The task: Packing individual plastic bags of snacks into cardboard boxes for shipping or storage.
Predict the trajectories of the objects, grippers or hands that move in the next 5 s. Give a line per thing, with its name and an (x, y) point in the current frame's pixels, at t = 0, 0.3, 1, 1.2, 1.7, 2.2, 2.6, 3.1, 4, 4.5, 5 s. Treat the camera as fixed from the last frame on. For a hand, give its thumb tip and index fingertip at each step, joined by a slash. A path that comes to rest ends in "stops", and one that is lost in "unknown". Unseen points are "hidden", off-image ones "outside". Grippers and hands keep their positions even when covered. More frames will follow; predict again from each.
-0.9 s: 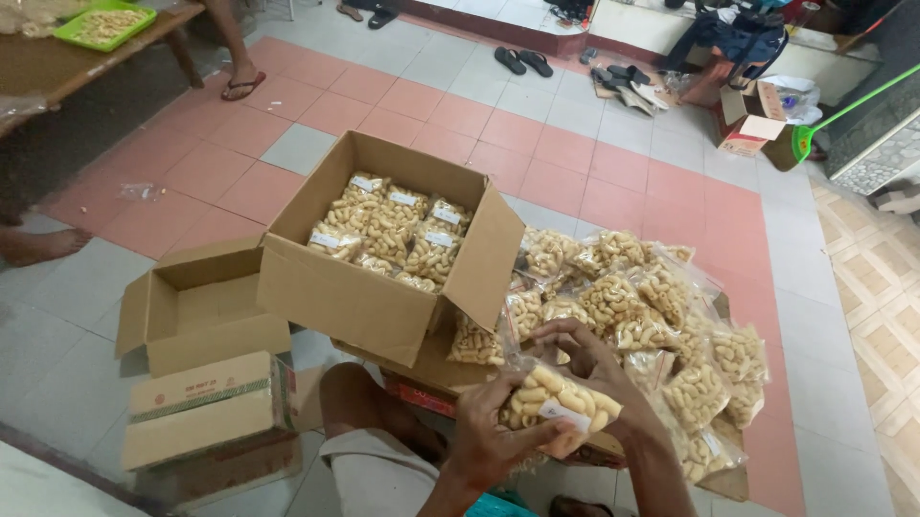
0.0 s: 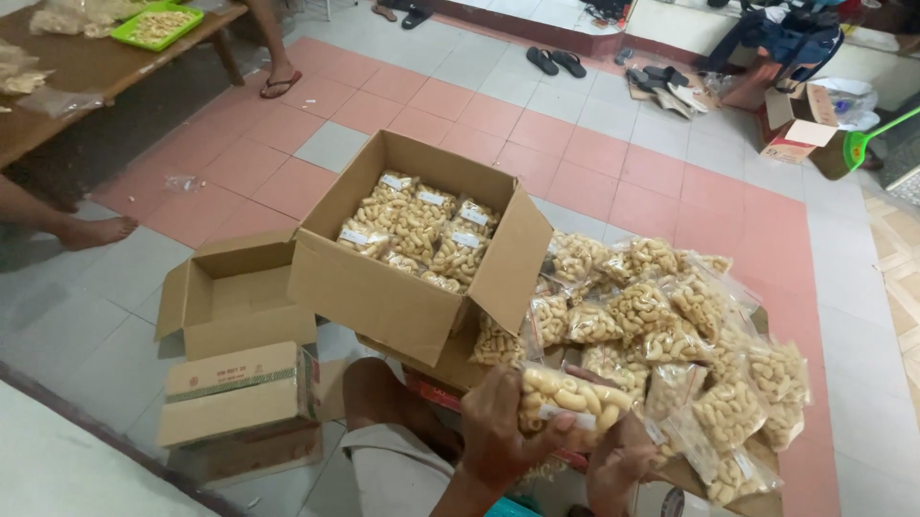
clear snack bag with white label: (571, 406) (582, 407) (587, 409) (589, 411) (589, 413) (578, 419) (588, 417) (587, 416) (591, 418) (519, 386) (468, 393)
left hand: (569, 412)/(527, 401) (558, 418)/(531, 376) (573, 397)/(554, 365) (571, 408)/(536, 360) (560, 414)/(541, 375) (532, 404)/(552, 379) (577, 407)/(549, 370) (564, 394)/(564, 383) (566, 406)/(555, 370) (478, 355)/(491, 372) (438, 369)/(439, 383)
right hand: (629, 439)/(580, 375) (615, 422)/(630, 400) (588, 408)/(598, 393) (590, 408)/(587, 407) (608, 413)/(589, 399) (638, 428)/(596, 408) (606, 415)/(600, 389) (627, 417)/(582, 410) (618, 419)/(596, 424) (561, 390)/(507, 405) (467, 427)/(453, 354)

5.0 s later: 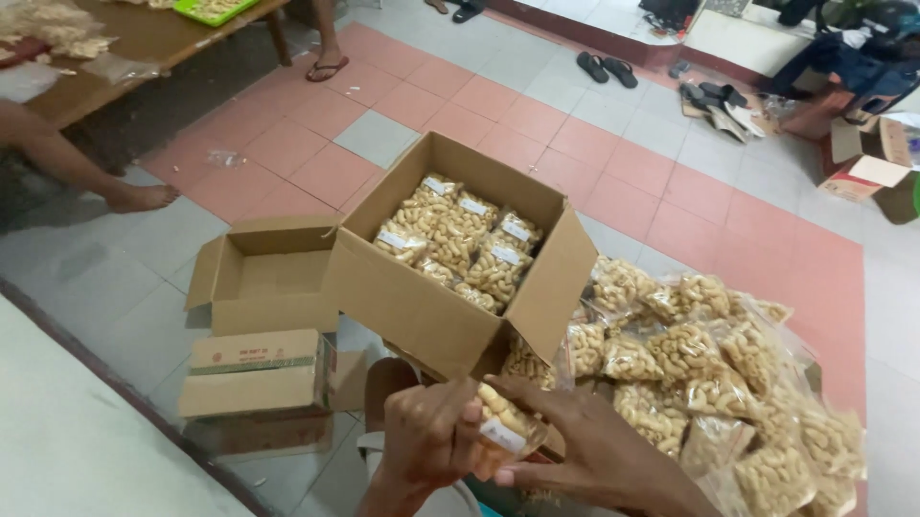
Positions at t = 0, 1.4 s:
clear snack bag with white label: (502, 429) (482, 212)
left hand: (474, 402)/(469, 412) (398, 303)/(407, 262)
right hand: (498, 468)/(487, 383) (473, 234)/(495, 227)

